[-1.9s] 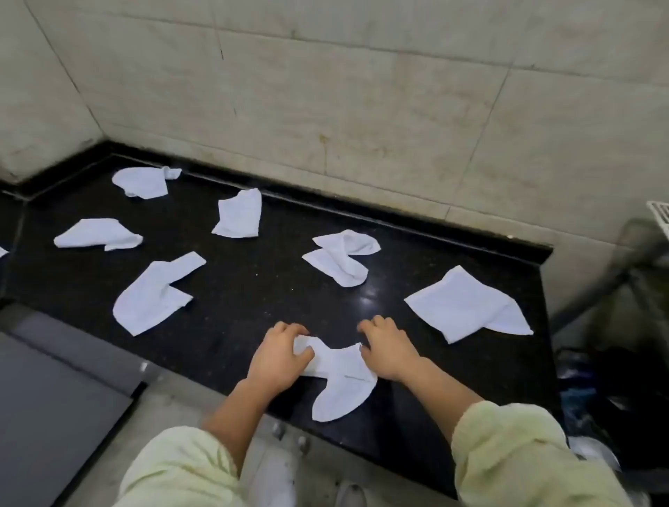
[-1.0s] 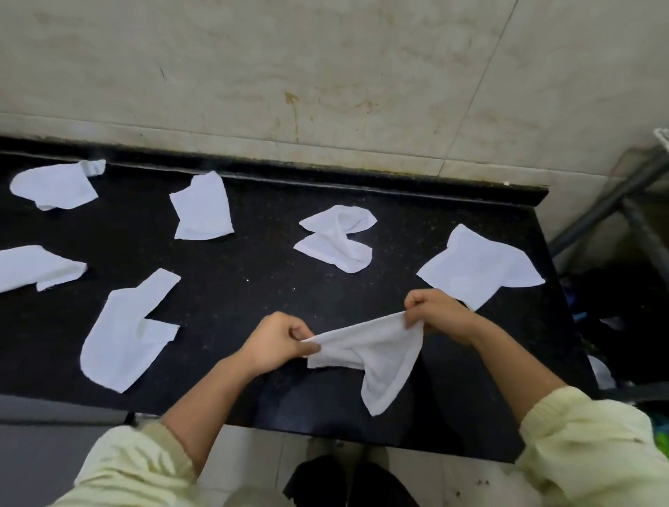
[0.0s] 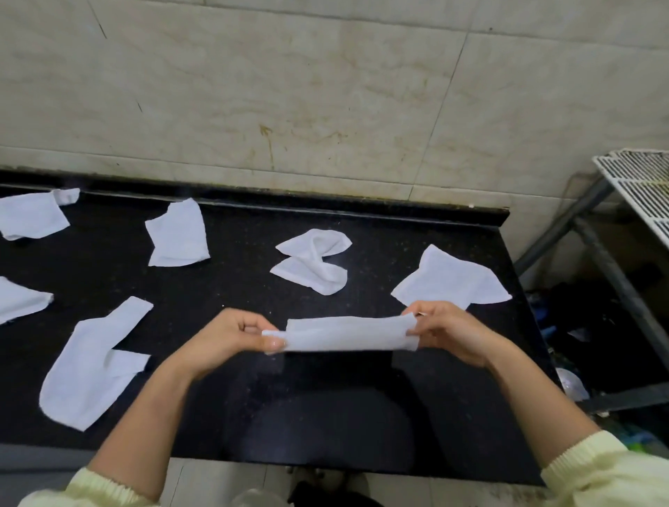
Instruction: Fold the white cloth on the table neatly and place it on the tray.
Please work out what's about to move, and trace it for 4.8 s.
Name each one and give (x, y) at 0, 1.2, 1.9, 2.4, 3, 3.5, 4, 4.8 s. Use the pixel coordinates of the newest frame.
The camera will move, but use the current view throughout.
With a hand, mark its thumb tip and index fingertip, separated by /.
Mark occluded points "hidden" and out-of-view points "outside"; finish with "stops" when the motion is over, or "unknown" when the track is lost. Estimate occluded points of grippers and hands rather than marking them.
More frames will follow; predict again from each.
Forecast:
white cloth: (345, 333) (340, 353) (341, 353) (341, 355) (328, 354) (301, 349) (301, 346) (316, 360)
left hand: (285, 347)/(280, 345) (293, 329)/(290, 336) (312, 377)/(305, 365) (311, 379)/(303, 361) (289, 360)/(287, 348) (285, 362)/(285, 343) (275, 347)/(283, 342) (294, 354)/(293, 359)
right hand: (407, 331)/(400, 324) (389, 334)/(396, 344) (392, 371)/(398, 377) (394, 371)/(406, 358) (373, 340)/(377, 338) (302, 345)/(305, 339) (290, 347)/(293, 349) (331, 350)/(334, 351)

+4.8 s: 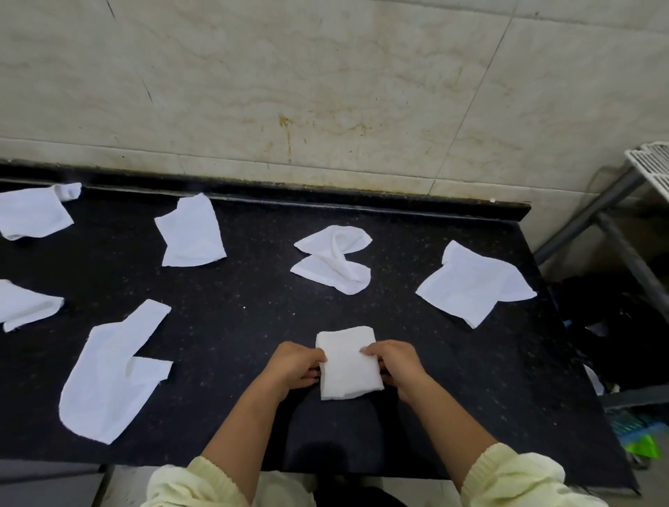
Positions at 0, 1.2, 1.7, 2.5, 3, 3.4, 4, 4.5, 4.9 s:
white cloth: (349, 363) (575, 226) outside outside outside outside stops
white cloth: (473, 283) (473, 283) (473, 283) (473, 283) (473, 283) (473, 283) (475, 279) (475, 282) (489, 272)
left hand: (324, 357)/(323, 361) (596, 214)/(595, 201) outside outside outside (642, 148)/(635, 149) (447, 283)/(439, 272) (440, 295)/(434, 299) (465, 264)/(460, 270)
right hand: (363, 352)/(364, 352) (653, 228)/(631, 209) outside outside outside outside (495, 292)/(496, 287) (471, 315)/(472, 303) (495, 298)/(508, 299)

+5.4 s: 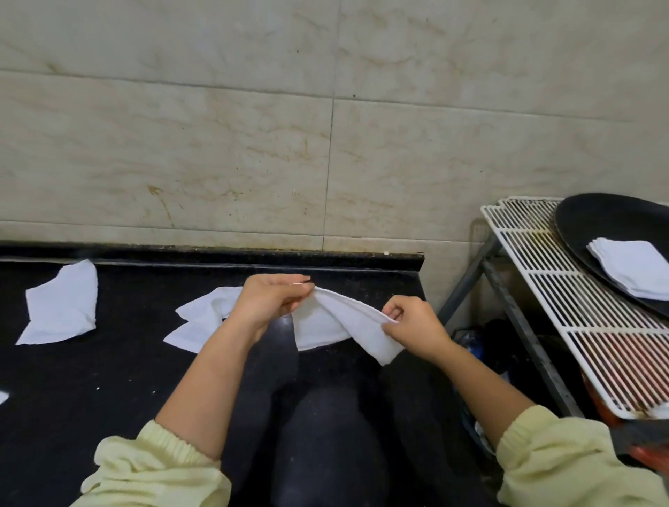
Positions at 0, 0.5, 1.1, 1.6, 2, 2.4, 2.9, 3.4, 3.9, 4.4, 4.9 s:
white cloth: (343, 322) (325, 287) (333, 348) (331, 371) (331, 364) (331, 362) (332, 360) (330, 363) (330, 363) (323, 362) (300, 360)
left hand: (310, 289)/(311, 281) (269, 259)/(275, 254) (273, 357)/(275, 360) (279, 374)/(273, 384) (282, 349)/(278, 359) (282, 341)/(276, 356) (279, 342)/(267, 347) (284, 379)/(278, 366) stops
right hand: (387, 327)/(384, 322) (380, 261)/(383, 258) (388, 342)/(390, 339) (385, 369)/(387, 364) (377, 349)/(379, 347) (379, 340)/(381, 343) (384, 341)/(388, 342) (383, 377)/(389, 364) (377, 362)/(381, 368) (366, 352)/(368, 351) (302, 360)/(304, 354)

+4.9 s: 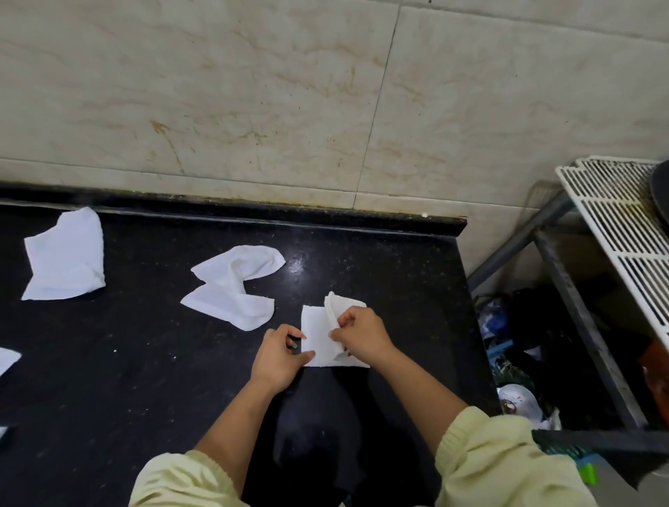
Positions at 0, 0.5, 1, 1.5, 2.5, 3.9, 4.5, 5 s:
white cloth: (331, 333) (330, 332) (331, 336) (330, 336) (375, 294) outside outside outside
left hand: (313, 351)/(303, 338) (296, 329)/(300, 347) (308, 337)/(303, 339) (307, 333)/(300, 340) (357, 290)/(358, 286) outside outside outside
right hand: (333, 334)/(336, 328) (315, 341)/(316, 337) (371, 330)/(368, 327) (349, 339)/(355, 331) (400, 294)/(393, 280) outside outside outside

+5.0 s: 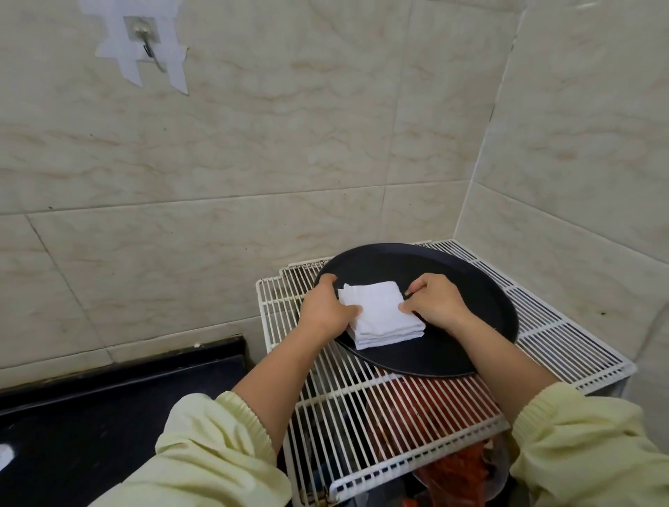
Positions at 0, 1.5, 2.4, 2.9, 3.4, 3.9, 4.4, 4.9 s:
white cloth: (5, 456) (3, 499) outside (22, 468) (39, 465) outside outside outside
left hand: (358, 307)/(334, 277) outside outside outside outside outside outside outside
right hand: (404, 306)/(406, 295) outside outside outside outside outside outside outside

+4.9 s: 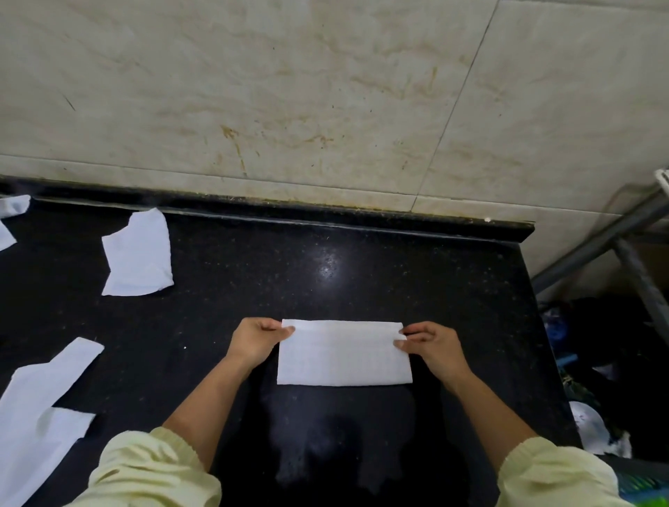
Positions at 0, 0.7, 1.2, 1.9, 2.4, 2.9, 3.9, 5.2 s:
white cloth: (344, 352) (345, 352) (346, 352) (343, 355) (340, 355) (316, 355) (305, 355) (329, 340)
left hand: (294, 328)/(288, 338) (295, 328)/(289, 338) (307, 354)/(300, 347) (295, 375)/(290, 348) (294, 377)/(290, 346) (296, 377)/(289, 348) (274, 370)/(287, 353) (310, 344)/(311, 328)
right hand: (395, 346)/(402, 335) (397, 338)/(406, 333) (395, 346)/(406, 350) (396, 360)/(406, 364) (397, 350)/(401, 351) (328, 343)/(335, 336) (301, 347)/(299, 347) (352, 345)/(347, 332)

